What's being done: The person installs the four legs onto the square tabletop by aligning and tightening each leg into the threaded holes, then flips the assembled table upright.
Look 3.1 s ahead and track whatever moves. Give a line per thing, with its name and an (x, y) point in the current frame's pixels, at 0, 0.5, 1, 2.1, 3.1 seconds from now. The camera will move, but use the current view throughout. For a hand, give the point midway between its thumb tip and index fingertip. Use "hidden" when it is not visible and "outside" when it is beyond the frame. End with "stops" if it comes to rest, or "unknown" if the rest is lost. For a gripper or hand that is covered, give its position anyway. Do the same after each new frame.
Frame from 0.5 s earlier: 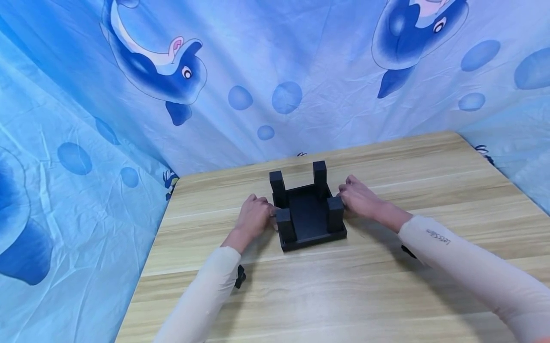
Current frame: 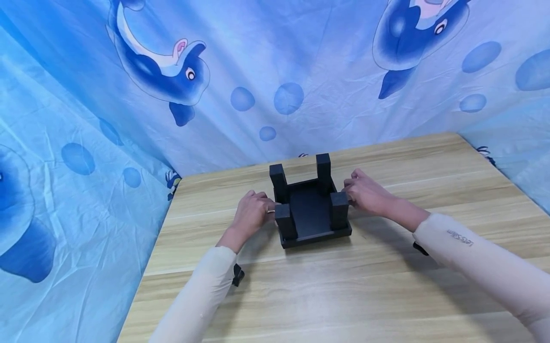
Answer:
small black square table with four legs: (311, 210) (316, 209) (313, 206) (314, 195) (315, 196)

